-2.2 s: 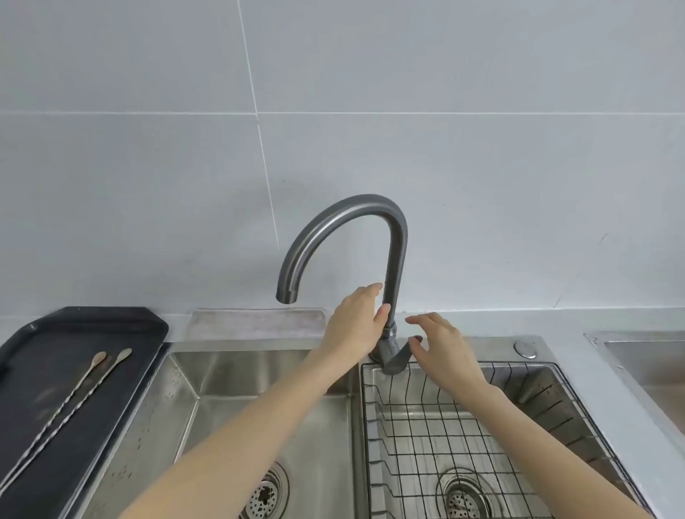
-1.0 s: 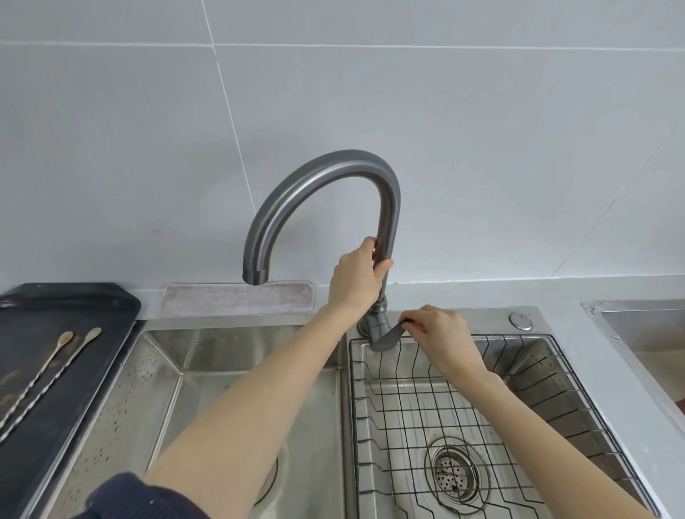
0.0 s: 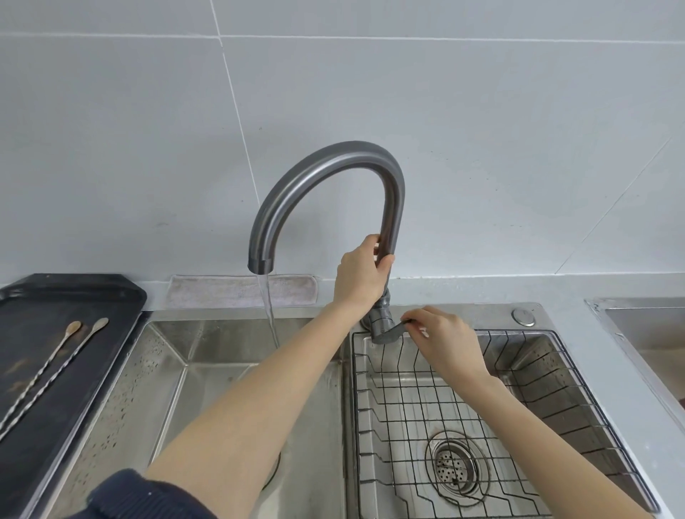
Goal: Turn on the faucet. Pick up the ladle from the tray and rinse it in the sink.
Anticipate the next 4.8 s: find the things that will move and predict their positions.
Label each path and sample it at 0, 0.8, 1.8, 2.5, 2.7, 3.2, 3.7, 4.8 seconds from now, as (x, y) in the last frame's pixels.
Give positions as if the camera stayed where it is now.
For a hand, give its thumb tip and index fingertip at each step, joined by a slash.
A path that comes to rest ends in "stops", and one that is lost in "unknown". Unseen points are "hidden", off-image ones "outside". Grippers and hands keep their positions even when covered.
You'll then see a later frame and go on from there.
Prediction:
twisted metal bar spoon: (49, 383) (49, 383) (49, 383) (49, 383) (49, 383) (52, 400) (41, 399) (57, 374)
left hand: (392, 253)/(383, 237) (341, 369)/(329, 321) (51, 428)/(49, 367) outside/(4, 389) (1, 408)/(9, 404) (19, 401)/(22, 403) (10, 399)/(15, 404) (18, 404)/(34, 397)
right hand: (407, 320)/(402, 317) (364, 363)/(369, 324) (129, 427)/(153, 367) (40, 397)/(57, 384) (36, 387)/(51, 390) (35, 385)/(58, 384) (31, 389)/(33, 399) (30, 365)/(36, 363)

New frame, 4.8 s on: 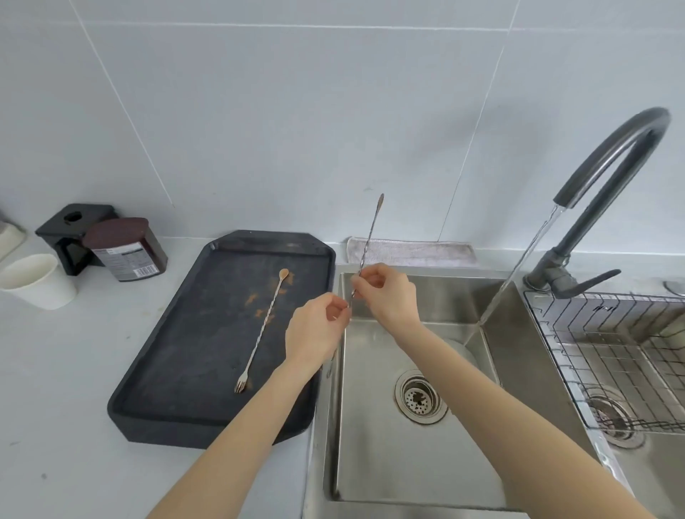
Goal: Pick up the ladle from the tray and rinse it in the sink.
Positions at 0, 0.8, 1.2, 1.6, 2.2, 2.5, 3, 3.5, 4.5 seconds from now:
twisted metal bar spoon: (354, 289) (492, 305) (510, 298) (515, 300) (528, 279) (528, 274) (532, 269) (510, 270) (504, 282)
left hand: (346, 304)/(345, 303) (474, 332)/(473, 331) (497, 321)/(493, 321) (513, 291)/(516, 306) (520, 277)/(512, 282) (519, 272)/(516, 282) (523, 258)/(523, 272) (488, 248)/(494, 248) (512, 273)/(502, 271)
right hand: (355, 276)/(355, 276) (497, 281)/(499, 276) (513, 271)/(513, 268) (515, 266)/(511, 267) (534, 233)/(528, 231) (536, 231)/(521, 223) (533, 231)/(519, 223) (521, 278)/(502, 276) (518, 250)/(508, 261)

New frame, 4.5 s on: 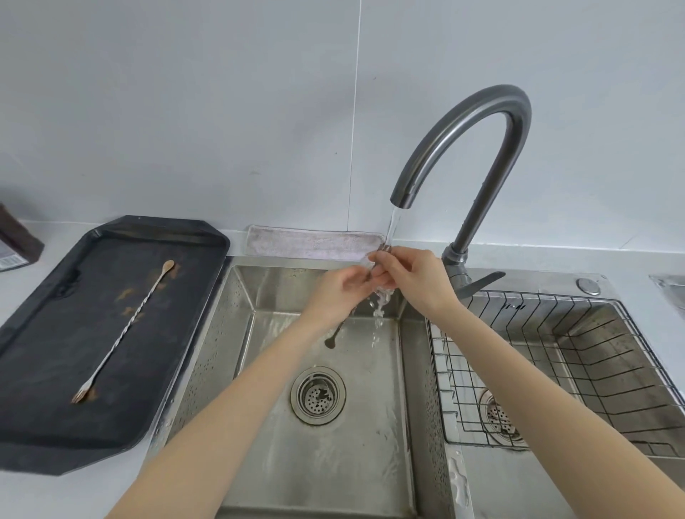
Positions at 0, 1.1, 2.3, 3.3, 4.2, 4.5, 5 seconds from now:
twisted metal bar spoon: (360, 289) (373, 296) (401, 271) (390, 304) (369, 365) (368, 381) (365, 396)
left hand: (376, 277)/(374, 273) (373, 304)/(378, 300) (386, 281)/(384, 278) (366, 327)/(366, 321) (352, 405)/(356, 398) (355, 407)/(357, 405) (350, 416)/(354, 418)
right hand: (377, 252)/(370, 264) (385, 243)/(380, 239) (432, 239)/(438, 247) (396, 294)/(392, 294) (374, 355)/(374, 345) (373, 369)/(374, 362) (372, 389)/(369, 384)

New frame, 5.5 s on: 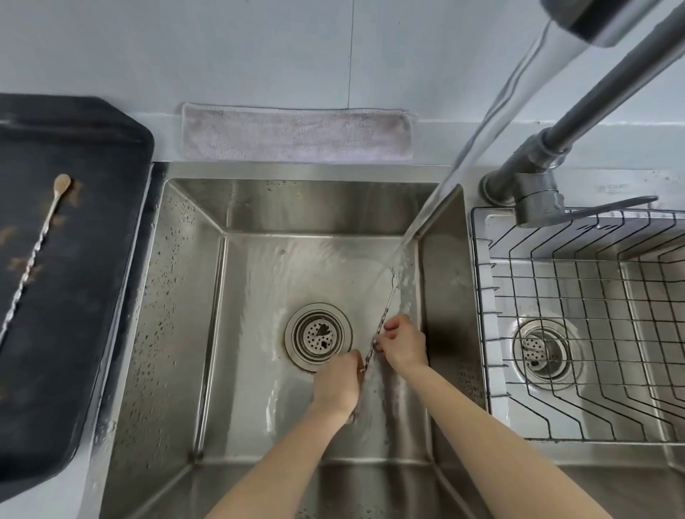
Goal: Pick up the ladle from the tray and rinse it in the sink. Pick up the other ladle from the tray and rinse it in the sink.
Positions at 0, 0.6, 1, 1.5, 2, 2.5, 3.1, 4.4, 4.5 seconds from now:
twisted metal bar spoon: (24, 280) (24, 280) (24, 280) (24, 280) (24, 280) (24, 280) (31, 300) (160, 313) (193, 316)
left hand: (352, 364)/(357, 365) (328, 348)/(330, 328) (244, 337)/(246, 296) (54, 335)/(50, 282) outside outside outside/(6, 314) (138, 371)/(138, 371) (180, 371)/(175, 377)
right hand: (379, 338)/(384, 329) (359, 332)/(360, 320) (290, 328)/(302, 292) (128, 321)/(154, 285) (16, 294)/(45, 268) outside/(33, 293) (9, 291)/(40, 292) (141, 288)/(108, 289) (190, 277)/(157, 284)

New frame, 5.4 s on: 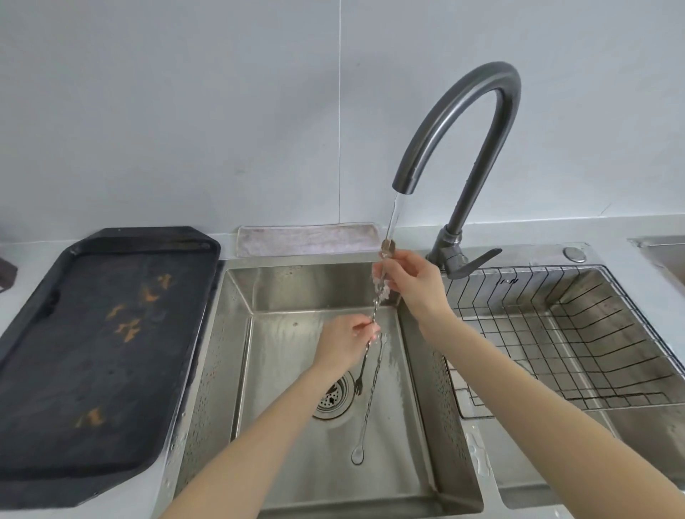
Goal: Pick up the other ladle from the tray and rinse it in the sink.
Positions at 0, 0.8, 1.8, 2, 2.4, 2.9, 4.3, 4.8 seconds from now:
twisted metal bar spoon: (374, 316) (385, 278) (386, 263) (387, 273) (363, 268) (356, 278) (391, 271) (378, 276)
left hand: (375, 323)/(378, 334) (383, 269)/(388, 287) (388, 248)/(394, 252) (376, 244)/(385, 242) (321, 252)/(331, 245) (343, 286)/(342, 289) (392, 259)/(400, 259) (380, 296)/(383, 286)
right hand: (383, 261)/(377, 257) (374, 235)/(376, 220) (388, 225)/(374, 226) (387, 256)/(380, 237) (405, 279)/(398, 281) (375, 236)/(369, 250) (381, 233)/(373, 227) (379, 223)/(381, 235)

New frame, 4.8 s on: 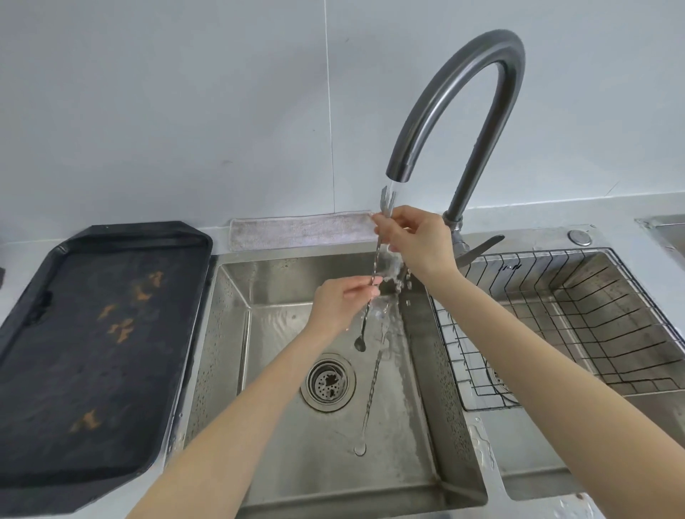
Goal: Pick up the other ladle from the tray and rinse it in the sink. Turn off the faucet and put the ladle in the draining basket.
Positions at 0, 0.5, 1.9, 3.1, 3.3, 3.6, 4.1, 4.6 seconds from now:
twisted metal bar spoon: (375, 269) (358, 328) (347, 386) (346, 393) stops
left hand: (378, 289)/(380, 277) (360, 332)/(360, 327) (338, 383)/(346, 377) (352, 340)/(355, 327) (372, 333)/(376, 317) (420, 306)/(427, 277) (478, 248)/(469, 221) (482, 183)/(449, 164)
right hand: (375, 212)/(376, 225) (354, 314)/(350, 309) (360, 379)/(352, 373) (397, 333)/(387, 315) (423, 330)/(408, 308) (471, 316)/(455, 291) (527, 272)/(513, 256) (504, 234)/(498, 229)

